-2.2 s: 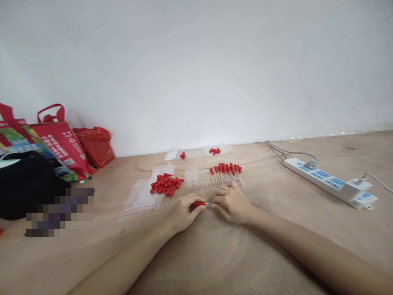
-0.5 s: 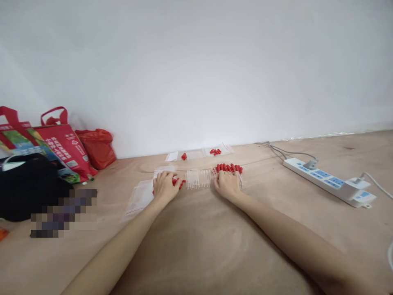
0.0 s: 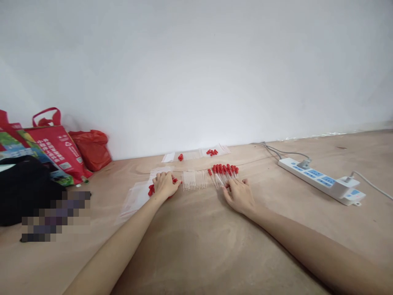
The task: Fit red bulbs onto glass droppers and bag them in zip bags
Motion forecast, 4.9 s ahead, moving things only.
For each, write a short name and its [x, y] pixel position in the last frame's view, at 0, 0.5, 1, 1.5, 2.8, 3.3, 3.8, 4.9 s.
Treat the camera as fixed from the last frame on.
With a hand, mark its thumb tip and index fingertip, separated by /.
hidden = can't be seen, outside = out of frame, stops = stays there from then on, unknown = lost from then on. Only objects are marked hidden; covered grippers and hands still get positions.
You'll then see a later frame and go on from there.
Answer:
red rubber bulb: hidden hidden hidden [192, 199] [197, 206] [196, 210] [212, 179] hidden
glass dropper tube: [221, 183] [220, 183] [221, 184] [212, 188] [207, 202] [206, 207] [219, 186] hidden
left hand: [180, 180]/[174, 181] [179, 180]/[177, 180] [175, 178]/[174, 181] [195, 200]/[193, 197] [200, 206]/[202, 208] [202, 209]/[202, 211] [197, 204]/[199, 199] [197, 204]/[200, 201]
right hand: [225, 187]/[227, 190] [223, 187]/[226, 190] [223, 188]/[225, 190] [219, 193]/[214, 190] [218, 201]/[210, 203] [210, 204]/[212, 211] [221, 188]/[221, 193] [208, 176]/[211, 179]

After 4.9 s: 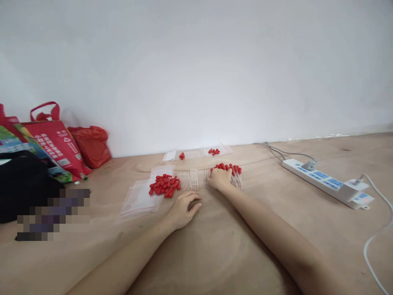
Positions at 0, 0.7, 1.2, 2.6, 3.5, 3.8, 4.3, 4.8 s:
red rubber bulb: hidden [171, 188] [201, 205] [201, 212] [228, 169] [231, 168] hidden hidden
glass dropper tube: hidden [215, 177] [218, 193] [212, 209] [231, 177] hidden hidden hidden
left hand: [199, 204]/[203, 201] [178, 185]/[176, 185] [202, 206]/[205, 204] [207, 212]/[207, 214] [198, 204]/[200, 198] [197, 205]/[199, 204] [197, 205]/[200, 204] [181, 189]/[181, 189]
right hand: [210, 176]/[213, 179] [216, 179]/[219, 182] [225, 197]/[221, 196] [218, 208]/[215, 211] [231, 179]/[228, 182] [229, 172]/[229, 174] [215, 171]/[218, 177] [209, 177]/[209, 180]

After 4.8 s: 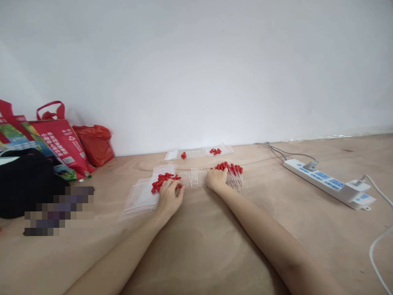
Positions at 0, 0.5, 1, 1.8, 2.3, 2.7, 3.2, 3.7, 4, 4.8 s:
glass dropper tube: hidden [214, 184] [214, 184] [204, 197] [204, 201] stops
left hand: [183, 188]/[183, 188] [176, 179]/[173, 178] [181, 171]/[180, 172] [197, 200]/[198, 201] [195, 201]/[198, 205] [198, 205]/[203, 203] [198, 204]/[200, 206] [198, 204]/[198, 207] [199, 206]/[198, 209] [197, 202]/[200, 200]
right hand: [211, 176]/[211, 179] [218, 189]/[221, 191] [219, 190]/[222, 192] [212, 199]/[214, 199] [212, 201]/[211, 203] [213, 200]/[211, 201] [213, 200]/[212, 201] [212, 199]/[209, 202] [211, 200]/[209, 204] [210, 206]/[212, 207]

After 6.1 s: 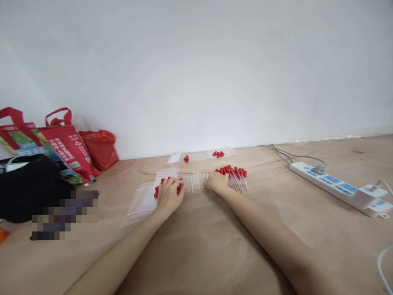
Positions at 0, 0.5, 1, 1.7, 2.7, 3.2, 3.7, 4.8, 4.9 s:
red rubber bulb: hidden [180, 176] [197, 205] [198, 208] [198, 214] [203, 194] hidden hidden hidden
glass dropper tube: hidden [214, 180] [209, 200] [208, 206] [207, 210] [214, 200] hidden hidden hidden
left hand: [185, 186]/[184, 187] [184, 176]/[184, 176] [199, 208]/[201, 205] [199, 209]/[202, 211] [202, 213]/[202, 217] [196, 205]/[199, 195] [195, 206]/[196, 206] [177, 194]/[176, 195] [178, 194]/[175, 195]
right hand: [208, 181]/[210, 182] [215, 181]/[216, 182] [218, 203]/[215, 204] [217, 207]/[213, 209] [212, 208]/[214, 214] [219, 201]/[221, 205] [219, 174]/[225, 181] [216, 182]/[218, 182] [220, 186]/[222, 186]

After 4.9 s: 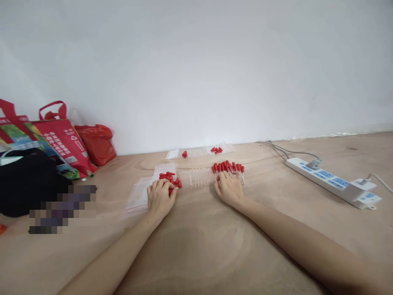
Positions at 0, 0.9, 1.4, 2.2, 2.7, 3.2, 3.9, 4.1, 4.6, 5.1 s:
red rubber bulb: [171, 189] [196, 197] [200, 197] [202, 205] [199, 203] [200, 206] [200, 208] [202, 201] [212, 165] [211, 168]
glass dropper tube: [217, 179] [217, 187] [209, 196] [209, 204] [209, 202] [210, 205] [209, 206] [213, 201] [216, 172] [216, 174]
left hand: [176, 188]/[173, 189] [191, 197]/[192, 197] [197, 199]/[201, 200] [200, 205]/[203, 210] [199, 203]/[201, 207] [201, 206]/[202, 211] [204, 209]/[204, 211] [199, 203]/[201, 196] [195, 202]/[197, 202] [183, 193]/[181, 193]
right hand: [217, 181]/[219, 181] [226, 192]/[219, 190] [220, 199]/[211, 197] [222, 201]/[209, 201] [218, 203]/[208, 201] [216, 205]/[212, 207] [213, 207]/[210, 210] [215, 203]/[215, 204] [215, 170]/[215, 170] [211, 174]/[213, 175]

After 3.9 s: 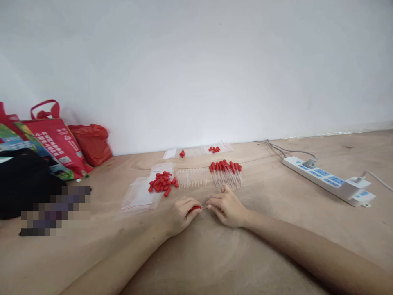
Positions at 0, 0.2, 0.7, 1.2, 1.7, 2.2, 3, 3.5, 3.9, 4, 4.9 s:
red rubber bulb: [196, 208] [198, 201] [209, 165] stops
glass dropper tube: [206, 206] [210, 201] [213, 172] [213, 174] [213, 175] stops
red rubber bulb: hidden hidden hidden hidden hidden [193, 196] [192, 199] [197, 205] [195, 208] [196, 209] [216, 163]
glass dropper tube: hidden hidden hidden hidden hidden [214, 183] [204, 198] [205, 202] [206, 206] [207, 208] [221, 169]
left hand: [200, 209]/[201, 212] [195, 203]/[198, 196] [191, 202]/[193, 203] [179, 193]/[177, 193] [167, 191]/[164, 193] [191, 198]/[197, 194] [195, 200]/[198, 200] [198, 206]/[201, 209] [200, 209]/[202, 211] [201, 210]/[203, 213] [193, 204]/[195, 203]
right hand: [210, 207]/[207, 210] [212, 203]/[212, 204] [212, 170]/[212, 170] [208, 174]/[210, 174] [208, 175]/[208, 178] [221, 187]/[215, 183] [215, 201]/[207, 200] [218, 201]/[207, 203] [213, 206]/[210, 209] [212, 207]/[210, 211] [218, 169]/[218, 168]

